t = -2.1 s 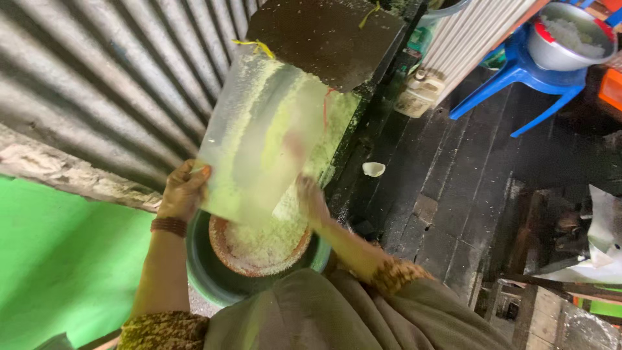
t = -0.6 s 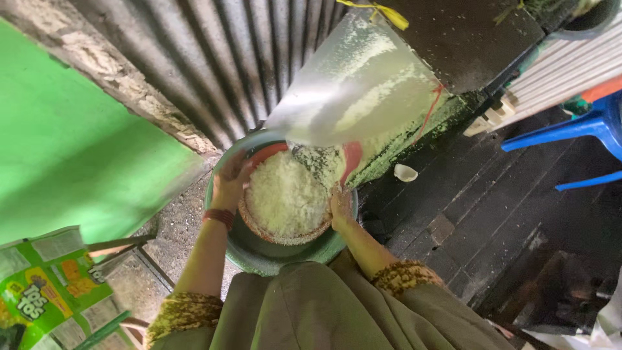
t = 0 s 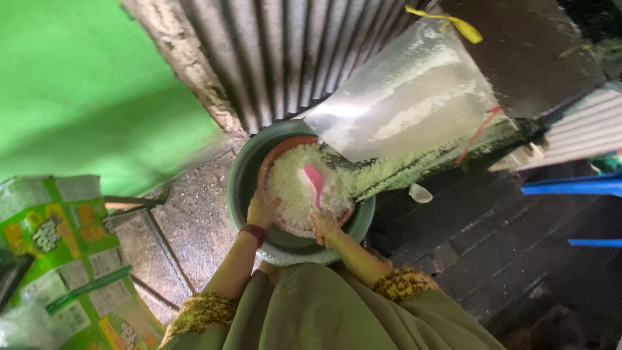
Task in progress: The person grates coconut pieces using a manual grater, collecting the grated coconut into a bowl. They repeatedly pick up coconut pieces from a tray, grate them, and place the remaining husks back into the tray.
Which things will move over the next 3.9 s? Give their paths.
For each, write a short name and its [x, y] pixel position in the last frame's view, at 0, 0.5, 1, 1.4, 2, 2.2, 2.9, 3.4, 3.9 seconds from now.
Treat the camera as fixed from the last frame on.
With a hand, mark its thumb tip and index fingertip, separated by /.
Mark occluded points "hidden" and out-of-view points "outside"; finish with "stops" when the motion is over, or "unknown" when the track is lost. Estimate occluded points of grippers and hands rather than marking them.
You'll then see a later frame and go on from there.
pink plastic rice paddle: [315, 182] [315, 186] [318, 202] [327, 189] [331, 207] [336, 214] [492, 231] outside [359, 112]
translucent plastic guard sheet: [406, 97] [406, 97] [406, 97] [406, 97] [406, 97] [406, 97] [312, 91] [288, 149] hidden
orange colander of grated coconut: [303, 187] [304, 187] [291, 190] [297, 175] [310, 172] [298, 179] [292, 201] stops
left hand: [279, 200]/[262, 181] [283, 206]/[262, 181] [280, 221]/[264, 204] [265, 183]/[253, 164] [276, 173]/[255, 160] [267, 189]/[247, 172] [285, 39]/[285, 32] [270, 116]/[262, 101] [492, 122]/[503, 101]
right hand: [312, 209]/[313, 217] [311, 210]/[316, 206] [319, 231]/[325, 229] [328, 222]/[335, 225] [343, 228]/[346, 226] [346, 231]/[347, 230] [516, 261]/[505, 251] [614, 225]/[616, 212] [463, 164]/[450, 165]

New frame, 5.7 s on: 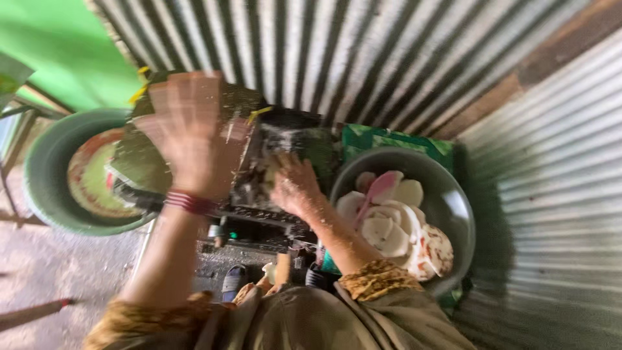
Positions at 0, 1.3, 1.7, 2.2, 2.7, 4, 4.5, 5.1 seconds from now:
white coconut piece: [273, 175] [261, 176] [252, 184] [249, 179] [253, 179] stops
left hand: [242, 130]/[209, 77] [151, 136]/[112, 124] [182, 153]/[143, 120] [235, 185]/[204, 133] stops
right hand: [267, 189]/[275, 166] [263, 188]/[275, 156] [254, 193]/[263, 162] [270, 183]/[261, 167] [268, 196]/[270, 175] [269, 186]/[272, 174] [267, 188]/[270, 179] [269, 186]/[268, 186]

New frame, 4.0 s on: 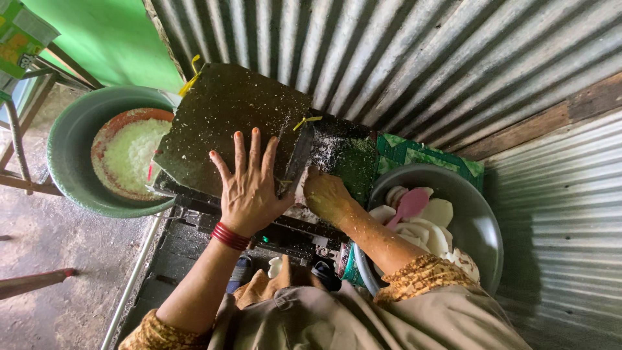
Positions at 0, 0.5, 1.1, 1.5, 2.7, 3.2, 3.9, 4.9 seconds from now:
white coconut piece: hidden hidden hidden hidden [437, 176] [314, 168] [300, 172] [301, 172]
right hand: [313, 189]/[315, 178] [312, 191]/[316, 183] [313, 189]/[311, 189] [310, 194]/[309, 194] [456, 184]/[460, 160] [329, 159]/[318, 147] [313, 193]/[306, 160] [305, 186]/[307, 167]

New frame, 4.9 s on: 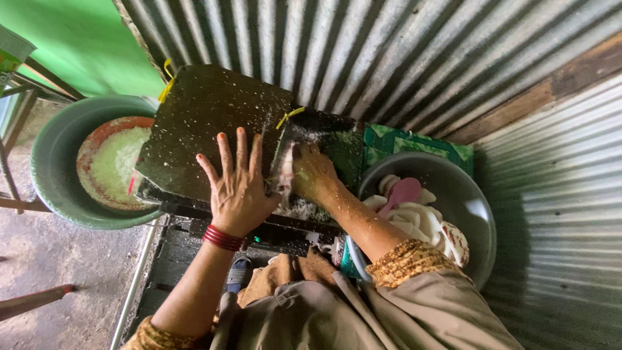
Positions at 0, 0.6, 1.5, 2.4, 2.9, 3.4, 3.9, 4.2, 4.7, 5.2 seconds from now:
left hand: [283, 194]/[256, 135] [279, 195]/[254, 135] [277, 176]/[254, 137] [277, 191]/[258, 130] [282, 199]/[258, 133] [271, 170]/[238, 119] [224, 149]/[165, 109] [224, 148]/[169, 110] [281, 196]/[268, 129] [282, 189]/[265, 127]
right hand: [293, 181]/[294, 162] [300, 184]/[299, 174] [309, 172]/[301, 166] [299, 180]/[304, 164] [292, 187]/[295, 175] [300, 183]/[300, 175] [305, 182]/[302, 178] [302, 187]/[300, 185] [413, 194]/[416, 180] [430, 214]/[429, 202]

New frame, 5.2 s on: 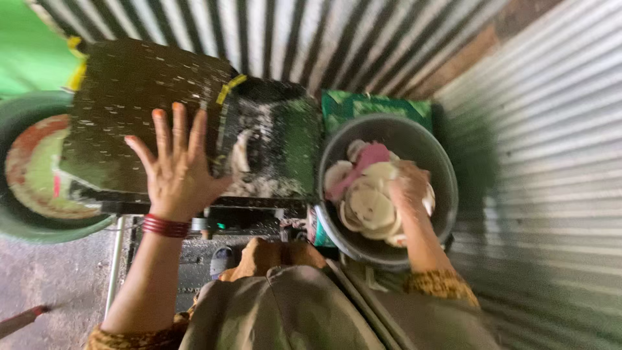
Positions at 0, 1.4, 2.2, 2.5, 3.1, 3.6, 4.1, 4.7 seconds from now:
white coconut piece: [413, 192] [244, 148] [245, 152] [243, 154] [247, 158] [242, 155] [250, 154] [242, 155]
left hand: [232, 171]/[199, 107] [230, 171]/[193, 115] [230, 176]/[195, 115] [230, 176]/[194, 114] [236, 185]/[194, 117] [227, 177]/[193, 114] [233, 179]/[192, 116] [228, 180]/[195, 115]
right hand: [394, 176]/[392, 165] [259, 161]/[248, 120] [251, 176]/[258, 142] [234, 167]/[247, 132] [244, 175]/[253, 128] [242, 168]/[250, 136] [259, 173]/[251, 142] [239, 171]/[247, 128]

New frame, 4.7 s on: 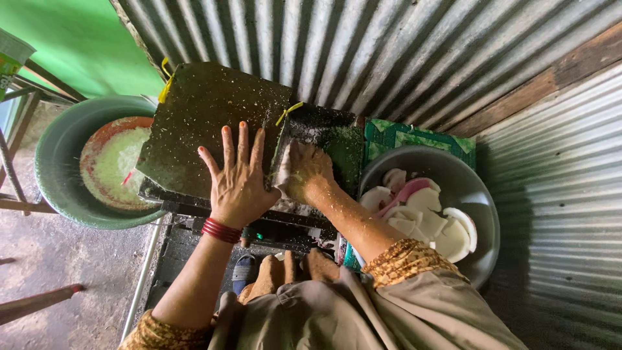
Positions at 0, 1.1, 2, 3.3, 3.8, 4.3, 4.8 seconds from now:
right hand: [282, 183]/[295, 143] [290, 175]/[293, 168] [300, 188]/[301, 164] [293, 180]/[299, 162] [296, 183]/[295, 156] [287, 178]/[291, 163] [306, 193]/[305, 170]

